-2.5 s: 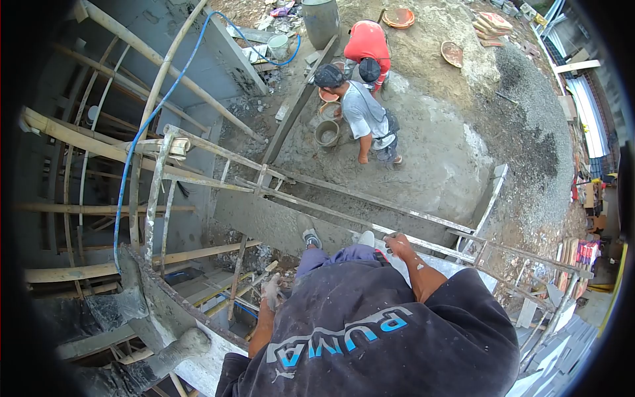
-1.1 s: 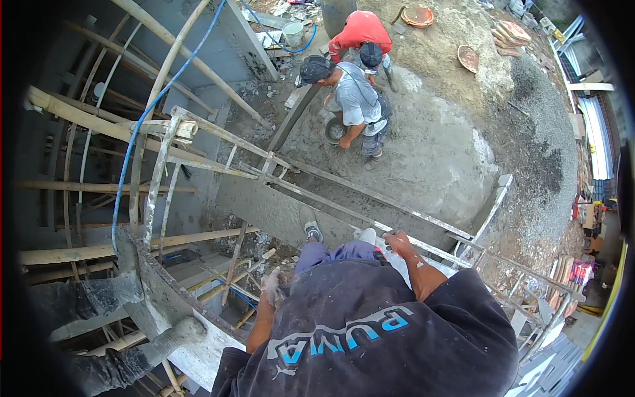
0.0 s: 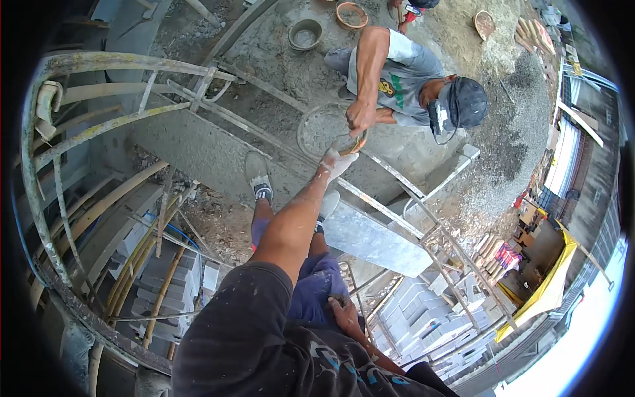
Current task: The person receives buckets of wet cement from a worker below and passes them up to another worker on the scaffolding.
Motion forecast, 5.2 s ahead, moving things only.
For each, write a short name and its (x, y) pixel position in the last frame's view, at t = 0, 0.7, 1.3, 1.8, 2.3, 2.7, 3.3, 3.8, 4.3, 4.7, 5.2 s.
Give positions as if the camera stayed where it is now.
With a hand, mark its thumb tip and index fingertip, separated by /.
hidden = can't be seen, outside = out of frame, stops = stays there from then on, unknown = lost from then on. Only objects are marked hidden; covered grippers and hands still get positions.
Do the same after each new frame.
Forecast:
cement-crusted orange bucket with yellow handle: (330, 134) (352, 225) hidden hidden hidden hidden hidden hidden hidden hidden hidden
left hand: (355, 159)/(342, 149) (328, 193)/(325, 198) unknown
right hand: (331, 301)/(331, 302) (339, 301)/(339, 304) (302, 382)/(262, 349) unknown

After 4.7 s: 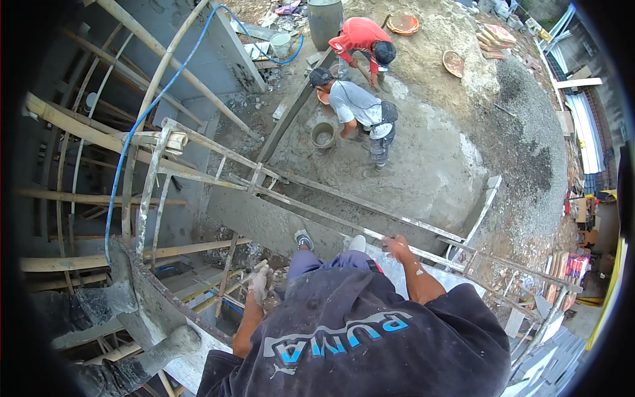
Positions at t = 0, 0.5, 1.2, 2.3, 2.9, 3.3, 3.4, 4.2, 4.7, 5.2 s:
orange bucket with wire handle: (348, 112) (348, 112) (348, 112) (306, 196) (204, 259) (98, 311) (73, 311) hidden hidden hidden
left hand: (267, 266)/(269, 269) (263, 264)/(266, 268) (299, 196)/(297, 197) (312, 204)/(313, 206) (133, 290)/(136, 300) unknown
right hand: (383, 239)/(384, 239) (375, 246)/(377, 248) (320, 261)/(324, 265) (337, 270)/(346, 274) (276, 249)/(254, 250) (188, 279)/(167, 274) (136, 269)/(126, 271) (237, 225)/(242, 219) (409, 233)/(411, 234) (354, 225)/(359, 223)

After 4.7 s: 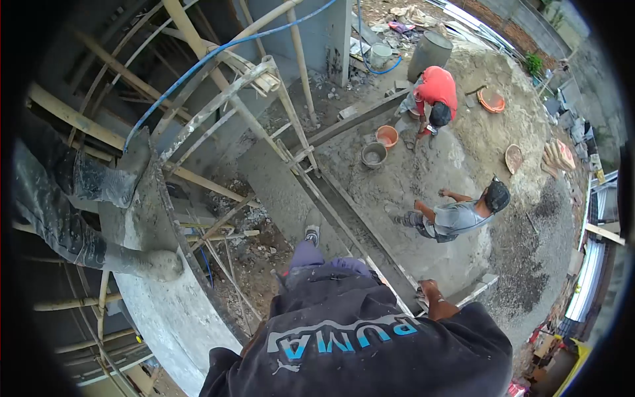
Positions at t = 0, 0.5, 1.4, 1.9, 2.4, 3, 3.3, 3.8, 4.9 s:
left hand: (279, 308)/(281, 312) (284, 199)/(283, 198) (286, 236)/(286, 239) (278, 248)/(279, 254) (288, 240)/(288, 244) (279, 247)/(280, 254) stops
right hand: (416, 281)/(416, 282) (383, 250)/(385, 250) (397, 261)/(396, 263) (394, 287)/(392, 289) (395, 269)/(395, 270) (390, 281)/(388, 285) (392, 273)/(389, 276) stops

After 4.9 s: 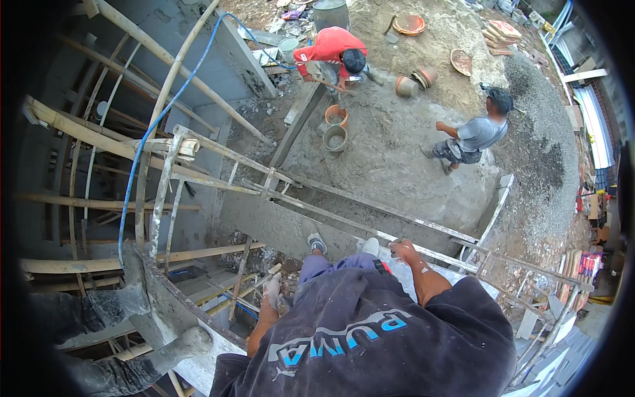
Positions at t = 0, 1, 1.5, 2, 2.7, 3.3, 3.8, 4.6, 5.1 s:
left hand: (277, 274)/(280, 279) (277, 272)/(280, 277) (278, 273)/(278, 278) (276, 275)/(277, 279) (270, 272)/(272, 275) (266, 274)/(268, 277) (262, 276)/(265, 279) (258, 259)/(260, 264) (258, 264)/(261, 270)
right hand: (390, 245)/(391, 246) (389, 243)/(389, 245) (387, 243)/(388, 245) (385, 243)/(386, 245) (380, 240)/(381, 242) (375, 238)/(377, 242) (372, 240)/(374, 242) stops

